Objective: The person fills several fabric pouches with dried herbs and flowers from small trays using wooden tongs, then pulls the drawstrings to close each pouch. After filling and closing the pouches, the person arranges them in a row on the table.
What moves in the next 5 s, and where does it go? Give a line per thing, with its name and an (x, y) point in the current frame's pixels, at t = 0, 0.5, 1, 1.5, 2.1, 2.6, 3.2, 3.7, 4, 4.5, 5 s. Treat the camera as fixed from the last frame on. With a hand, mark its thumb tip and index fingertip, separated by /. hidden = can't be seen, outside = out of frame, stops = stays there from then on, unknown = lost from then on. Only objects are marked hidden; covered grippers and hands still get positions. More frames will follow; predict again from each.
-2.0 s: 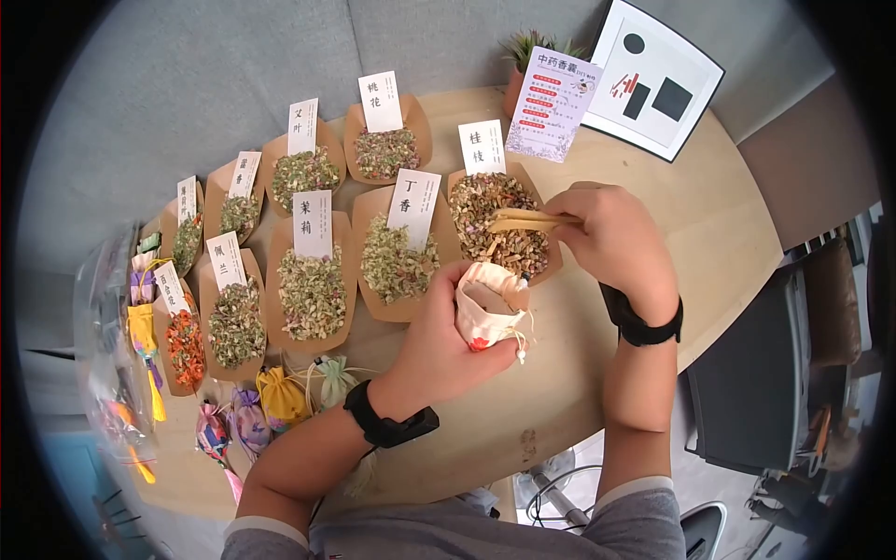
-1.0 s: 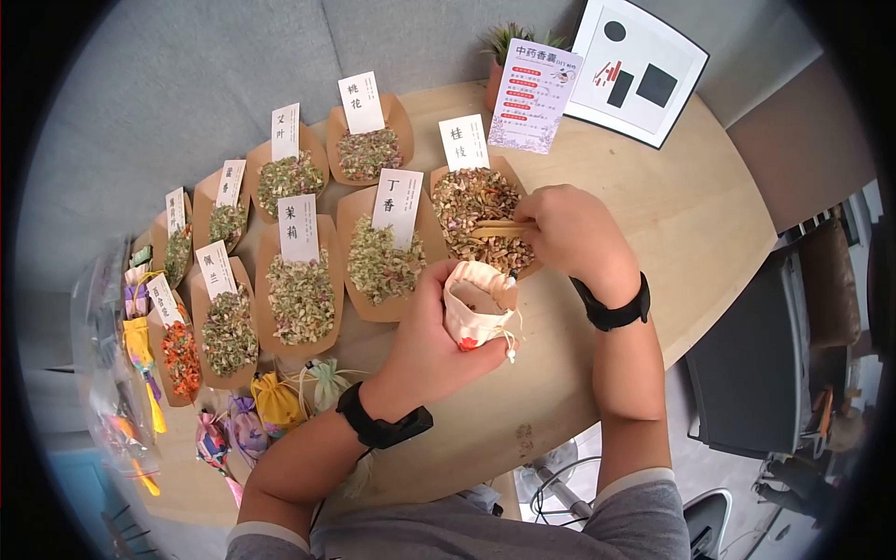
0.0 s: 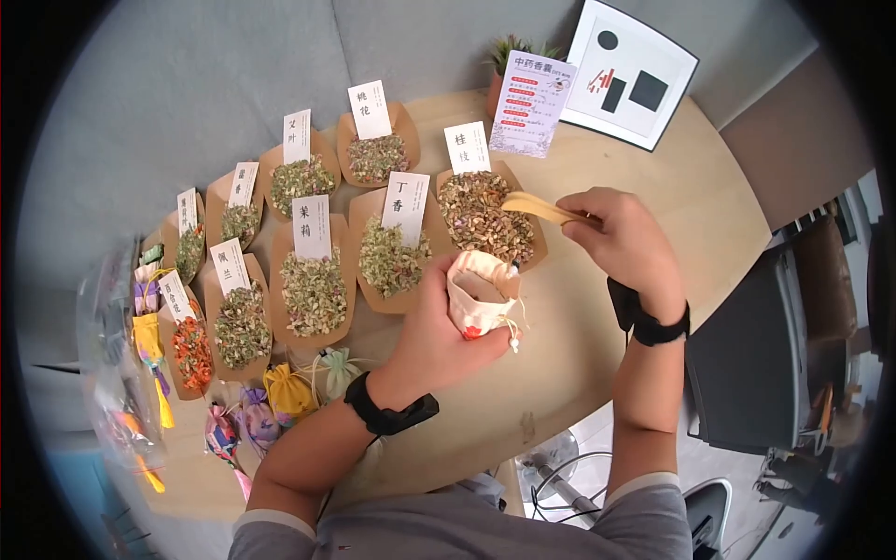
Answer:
cream drawstring fabric pouch: (482, 295) (431, 313) (470, 300) (492, 307) (490, 310) (492, 314) stops
wooden tongs: (547, 210) (536, 231) (548, 252) (555, 253) (556, 240) (529, 241) (521, 235) (527, 238) (509, 238) (537, 234) (543, 226)
left hand: (502, 331)/(468, 255) (458, 357)/(419, 271) (480, 336)/(454, 272) (503, 351)/(473, 276) (504, 349)/(474, 283) (500, 347)/(471, 286) (503, 354)/(479, 297) stops
right hand: (572, 230)/(564, 212) (560, 239)/(557, 235) (575, 272)/(566, 247) (581, 260)/(575, 254) (585, 255)/(575, 240) (555, 250)/(545, 237) (551, 244)/(538, 230) (549, 251)/(543, 238) (532, 248)/(522, 236) (564, 251)/(554, 237) (561, 240)/(560, 233)

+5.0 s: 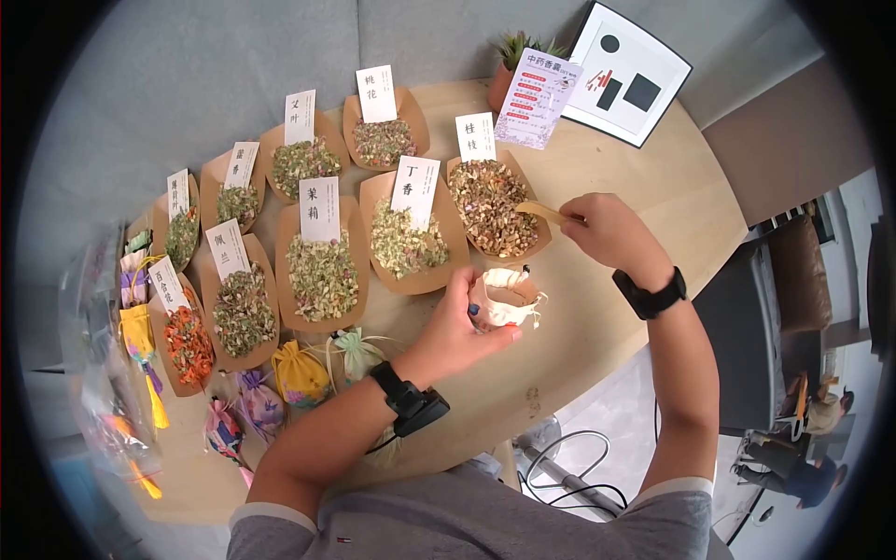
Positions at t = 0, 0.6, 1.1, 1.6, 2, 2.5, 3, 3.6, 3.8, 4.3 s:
wooden tongs: (550, 214) (522, 229) (559, 231) (553, 201) (522, 207) (522, 216) (564, 274) (525, 225) (519, 230) (554, 230)
right hand: (567, 227)/(564, 221) (542, 236)/(537, 230) (585, 248)/(575, 233) (567, 215)/(568, 210) (540, 216)/(539, 214) (543, 225)/(542, 221) (592, 279)/(579, 262) (544, 235)/(545, 235) (539, 238)/(537, 233) (579, 247)/(573, 232)

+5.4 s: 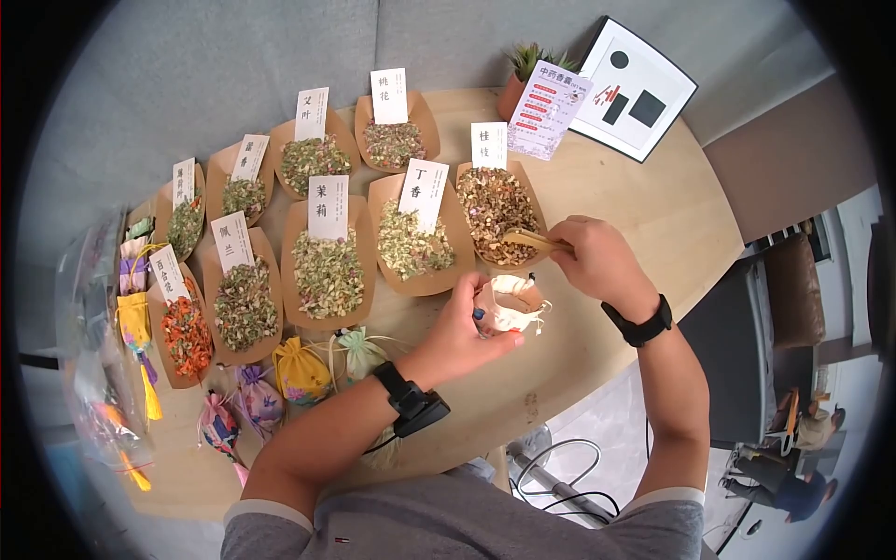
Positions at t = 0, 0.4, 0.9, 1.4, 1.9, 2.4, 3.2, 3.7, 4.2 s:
wooden tongs: (539, 242) (560, 291) (520, 236) (540, 239) (535, 238) (537, 229) (527, 228) (566, 238) (542, 247)
right hand: (560, 254)/(555, 241) (585, 298)/(578, 280) (541, 255)/(538, 239) (564, 257)/(558, 243) (560, 257)/(552, 236) (562, 244)/(554, 229) (554, 239)/(545, 225) (587, 254)/(580, 240) (563, 263)/(554, 245)

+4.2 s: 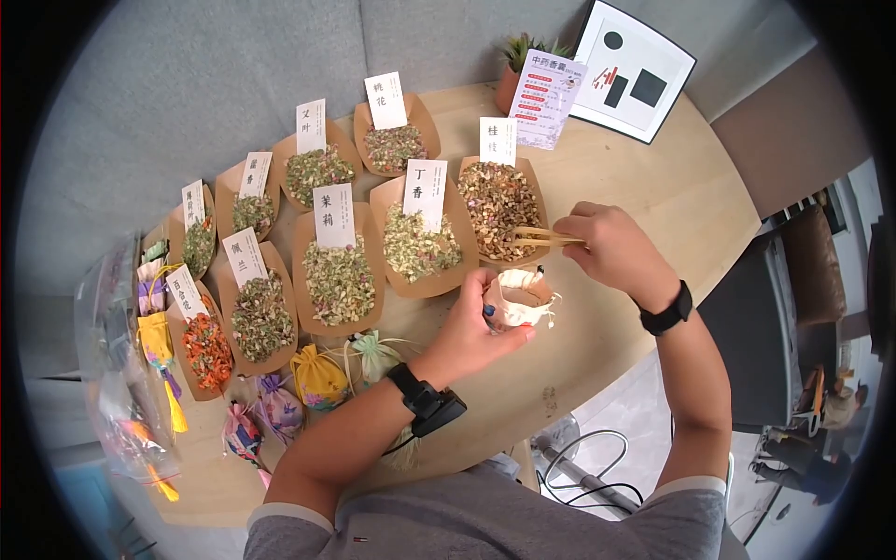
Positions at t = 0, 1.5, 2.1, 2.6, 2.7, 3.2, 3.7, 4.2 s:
wooden tongs: (549, 238) (529, 236) (582, 263) (519, 235) (518, 235) (549, 227) (574, 243) (529, 235)
right hand: (572, 253)/(561, 235) (556, 243)/(549, 234) (608, 272)/(594, 250) (548, 245)/(533, 227) (545, 242)/(531, 226) (579, 238)/(568, 224) (593, 265)/(583, 242) (559, 240)/(550, 237)

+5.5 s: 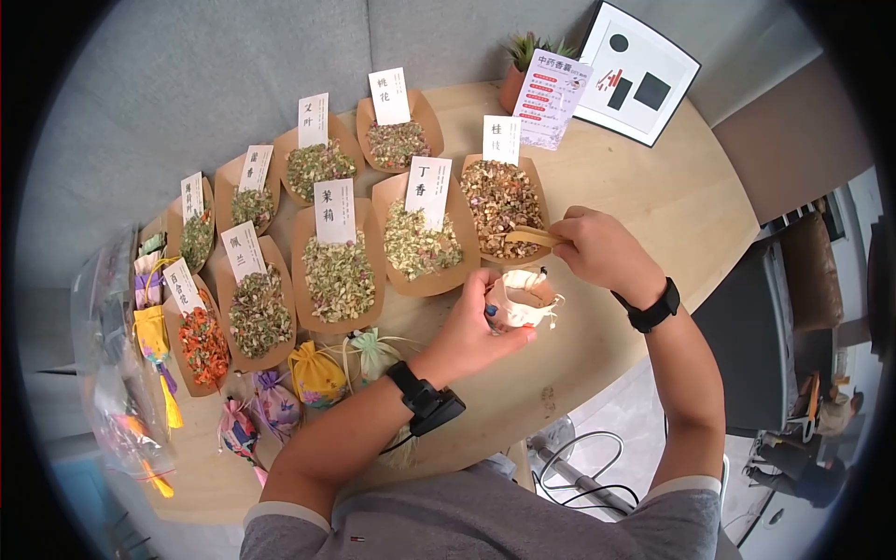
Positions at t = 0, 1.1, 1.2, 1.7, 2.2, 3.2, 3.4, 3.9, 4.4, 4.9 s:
wooden tongs: (538, 237) (561, 236) (534, 234) (537, 231) (549, 210) (556, 217) (584, 240) (566, 233) (542, 240) (579, 239)
right hand: (565, 249)/(558, 237) (583, 255)/(572, 235) (562, 249)/(549, 229) (563, 241)/(553, 229) (570, 226)/(564, 215) (581, 232)/(573, 217) (609, 261)/(599, 240) (588, 249)/(585, 239) (566, 254)/(563, 248) (605, 260)/(598, 241)

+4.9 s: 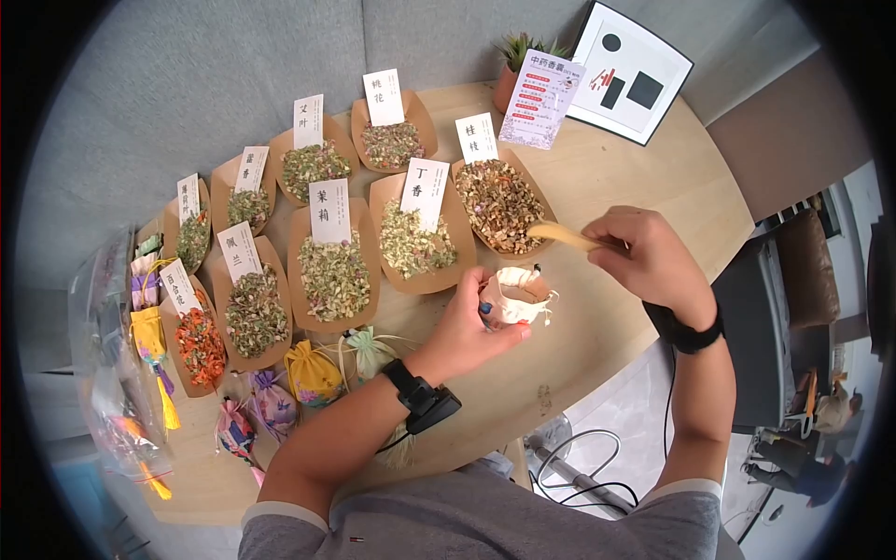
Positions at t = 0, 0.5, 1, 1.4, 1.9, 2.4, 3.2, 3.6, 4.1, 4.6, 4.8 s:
wooden tongs: (571, 237) (543, 235) (532, 227) (574, 237) (564, 214) (535, 234) (578, 243) (572, 234) (533, 238) (533, 236) (546, 230)
right hand: (597, 257)/(590, 238) (569, 250)/(560, 234) (559, 238)/(550, 225) (598, 255)/(590, 236) (583, 232)/(581, 223) (557, 246)/(555, 239) (603, 266)/(596, 249) (592, 254)/(591, 246) (553, 253)/(561, 252) (558, 252)/(552, 241) (571, 244)/(565, 235)

